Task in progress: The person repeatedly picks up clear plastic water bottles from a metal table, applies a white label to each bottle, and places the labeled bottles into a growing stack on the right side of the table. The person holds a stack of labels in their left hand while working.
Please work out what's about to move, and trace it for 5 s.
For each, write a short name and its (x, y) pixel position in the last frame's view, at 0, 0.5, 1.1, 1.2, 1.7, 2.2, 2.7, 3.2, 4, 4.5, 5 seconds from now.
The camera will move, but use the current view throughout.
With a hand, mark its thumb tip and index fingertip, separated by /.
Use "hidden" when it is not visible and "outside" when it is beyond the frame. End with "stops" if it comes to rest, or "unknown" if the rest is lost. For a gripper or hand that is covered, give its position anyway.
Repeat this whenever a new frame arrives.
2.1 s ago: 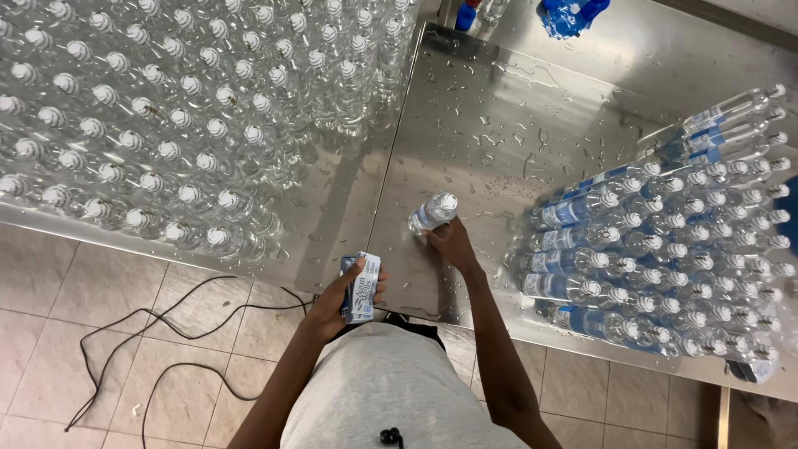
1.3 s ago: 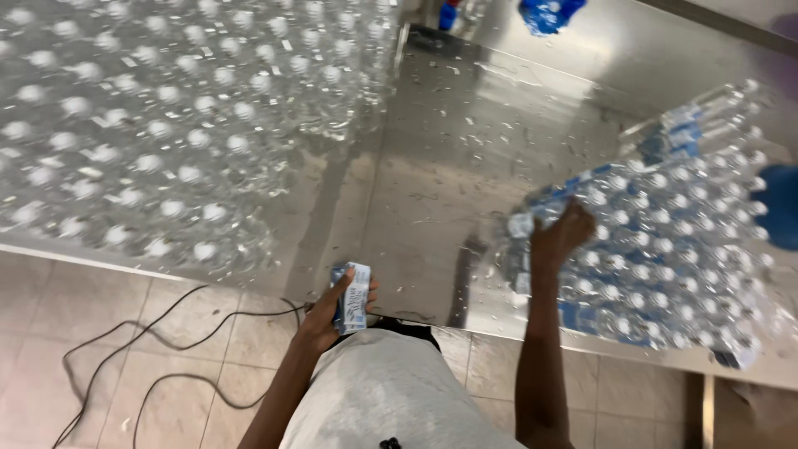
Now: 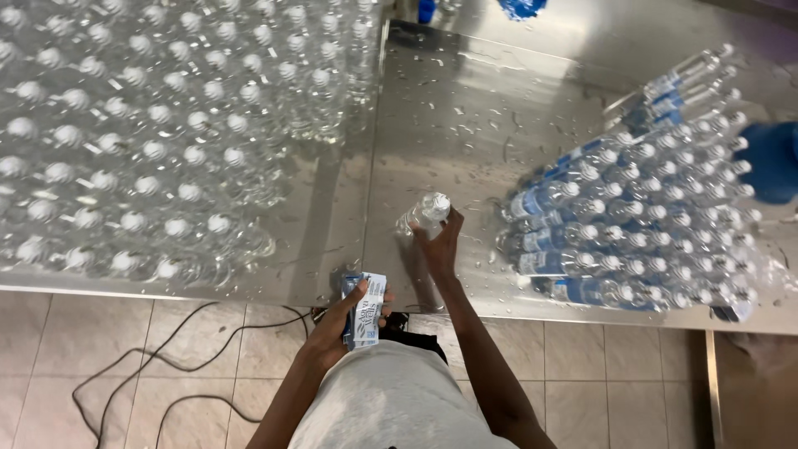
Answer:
stack of white and blue labels: (365, 308) (372, 303) (401, 291) (404, 294) (405, 292) (390, 285) (385, 289) (380, 292) (377, 293) (369, 293) (363, 294)
white and blue label: hidden hidden hidden (410, 284) (414, 275) (435, 211) (454, 203) (452, 200) (439, 206) (432, 211) (429, 212)
left hand: (363, 283)/(388, 288) (369, 279)/(391, 279) (406, 260)/(423, 273) (411, 263)/(427, 276) (412, 259)/(429, 274) (388, 255)/(409, 264) (382, 261)/(403, 267) (377, 264)/(395, 268) (374, 266)/(393, 270) (363, 267)/(384, 271) (357, 267)/(379, 269)
right hand: (412, 226)/(447, 204) (454, 210)/(465, 191) (421, 274)/(421, 257) (413, 282)/(413, 257) (425, 265)/(425, 247) (452, 203)/(449, 192) (472, 188)/(470, 180) (468, 185)/(468, 177) (437, 222)/(454, 191) (418, 227)/(441, 192) (411, 226)/(427, 199)

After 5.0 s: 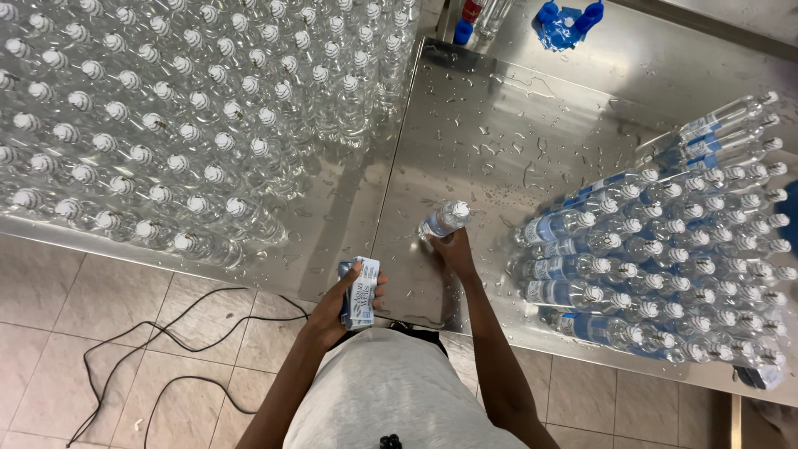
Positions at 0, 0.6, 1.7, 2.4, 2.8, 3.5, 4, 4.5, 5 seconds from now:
stack of white and blue labels: (360, 293) (372, 290) (374, 289) (277, 315) (313, 301) (390, 293) (396, 292) (392, 286) (387, 285)
clear water bottle: (444, 221) (446, 221) (518, 242) (547, 248) stops
clear water bottle: (256, 221) (256, 221) (256, 221) (253, 215) (372, 237) (437, 233) stops
white and blue label: (440, 223) (439, 224) (507, 243) (530, 250) stops
white and blue label: hidden hidden hidden hidden hidden hidden (411, 280) (422, 275) (453, 221)
left hand: (358, 265)/(380, 271) (373, 262)/(393, 272) (377, 262)/(394, 272) (264, 288)/(297, 283) (307, 269)/(338, 278) (400, 264)/(412, 285) (410, 258)/(421, 275) (401, 254)/(414, 278) (388, 258)/(405, 279)
right hand: (420, 235)/(440, 210) (429, 230)/(458, 205) (516, 240)/(555, 225) (248, 241)/(266, 198) (356, 246)/(386, 225) (403, 282)/(411, 259) (419, 268)/(424, 258) (432, 265)/(437, 247) (470, 214)/(476, 207)

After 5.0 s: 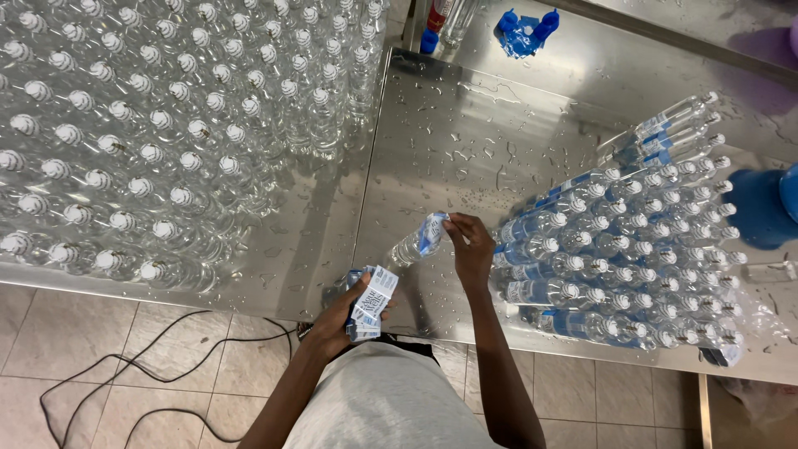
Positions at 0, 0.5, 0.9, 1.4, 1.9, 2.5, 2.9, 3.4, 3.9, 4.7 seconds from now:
stack of white and blue labels: (369, 302) (364, 305) (362, 302) (352, 304) (349, 306) (373, 306) (311, 314) (240, 331) (338, 310) (379, 308)
clear water bottle: (415, 244) (415, 244) (419, 244) (414, 245) (413, 246) (514, 277) stops
clear water bottle: (249, 183) (249, 183) (249, 183) (249, 183) (249, 183) (249, 183) (249, 183) (273, 197) (414, 244) (417, 240)
white and blue label: (430, 232) (422, 240) (420, 243) (409, 248) (407, 249) (499, 277) stops
left hand: (369, 274)/(386, 294) (363, 277)/(380, 294) (361, 275)/(377, 292) (350, 275)/(368, 290) (348, 277)/(367, 292) (378, 276)/(392, 296) (302, 287)/(327, 301) (222, 300)/(261, 309) (343, 286)/(360, 303) (381, 280)/(398, 294)
right hand: (446, 224)/(452, 217) (436, 253)/(447, 232) (416, 255)/(433, 228) (404, 261)/(424, 234) (398, 263)/(433, 226) (487, 273)/(546, 274) (346, 266)/(353, 250) (256, 216)/(288, 190) (400, 258)/(444, 249) (425, 279)/(432, 267)

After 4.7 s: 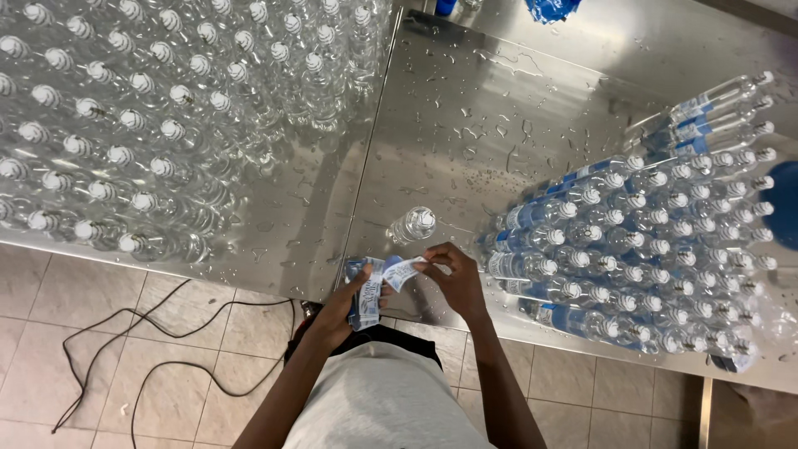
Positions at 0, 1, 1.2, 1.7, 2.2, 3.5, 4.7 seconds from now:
stack of white and blue labels: (365, 294) (326, 282) (321, 278) (324, 278) (326, 276) (320, 274) (304, 279)
white and blue label: (400, 271) (429, 208) (431, 218) (424, 217) (417, 224) (409, 229) hidden
left hand: (368, 266)/(388, 280) (330, 254)/(351, 262) (324, 256)/(344, 263) (329, 256)/(348, 263) (330, 250)/(350, 256) (325, 250)/(343, 259) (307, 253)/(329, 259)
right hand: (417, 267)/(425, 255) (445, 200)/(448, 194) (447, 211)/(451, 202) (419, 234)/(447, 211) (407, 240)/(434, 210) (390, 237)/(413, 220) (413, 260)/(458, 253)

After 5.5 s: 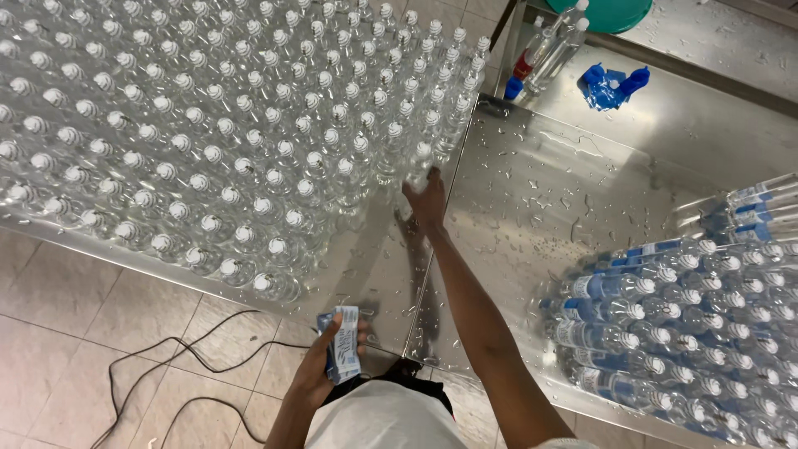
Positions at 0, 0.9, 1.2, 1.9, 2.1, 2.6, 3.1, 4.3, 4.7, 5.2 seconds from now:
stack of white and blue labels: (342, 343) (399, 343) (397, 346) (379, 333) (378, 326) (377, 323) (374, 321) (347, 329) (352, 330) (382, 331)
clear water bottle: (420, 167) (416, 266) (416, 266) (416, 266) (416, 266) (416, 266) (417, 264) (417, 266) (418, 267) (551, 290)
white and blue label: hidden (409, 332) (407, 335) (409, 294) (417, 262) (421, 262) (420, 261) (410, 269) (412, 269) (536, 290)
left hand: (338, 318)/(362, 317) (410, 320)/(424, 330) (411, 315)/(426, 328) (378, 300)/(404, 312) (373, 298)/(398, 303) (374, 299)/(397, 303) (373, 297)/(393, 302) (346, 305)/(368, 309) (349, 307)/(372, 311) (383, 305)/(403, 313)
right hand: (404, 182)/(429, 168) (414, 323)/(416, 303) (419, 324)/(421, 313) (428, 279)/(423, 273) (436, 252)/(433, 246) (441, 253)/(436, 248) (419, 274)/(431, 246) (401, 284)/(418, 262) (406, 275)/(447, 248) (540, 287)/(594, 287)

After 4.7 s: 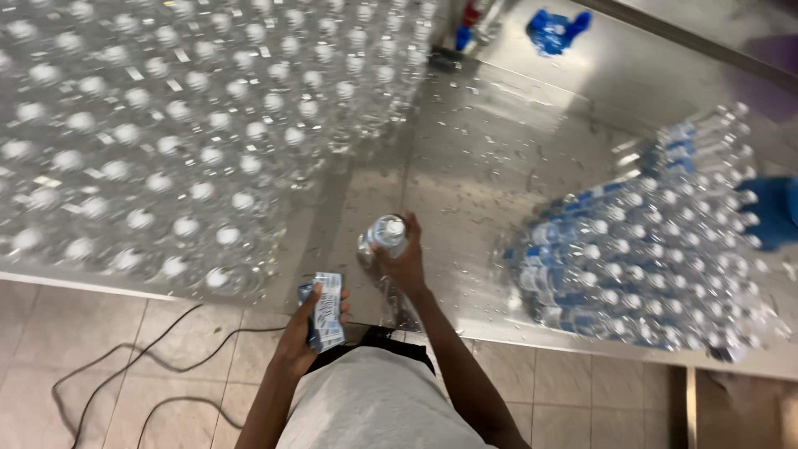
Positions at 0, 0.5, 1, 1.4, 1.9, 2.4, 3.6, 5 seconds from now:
stack of white and blue labels: (324, 311) (356, 306) (325, 317) (299, 326) (362, 298) (390, 311) (364, 300) (341, 299)
clear water bottle: (384, 236) (515, 242) (539, 238) stops
clear water bottle: hidden hidden hidden (299, 156) (387, 235) stops
white and blue label: (378, 238) (500, 243) (521, 241) stops
white and blue label: hidden hidden hidden hidden hidden (401, 298) (375, 279) (398, 231)
left hand: (318, 288)/(343, 288) (353, 281)/(375, 285) (317, 293)/(341, 291) (287, 303)/(314, 297) (362, 272)/(384, 285) (398, 282)/(413, 295) (365, 267)/(390, 277) (335, 276)/(356, 275)
right hand: (372, 246)/(412, 212) (505, 240)/(554, 234) (368, 198)/(373, 176) (285, 174)/(313, 149) (375, 250)/(404, 225) (406, 290)/(402, 269) (385, 265)/(380, 252) (416, 230)/(416, 220)

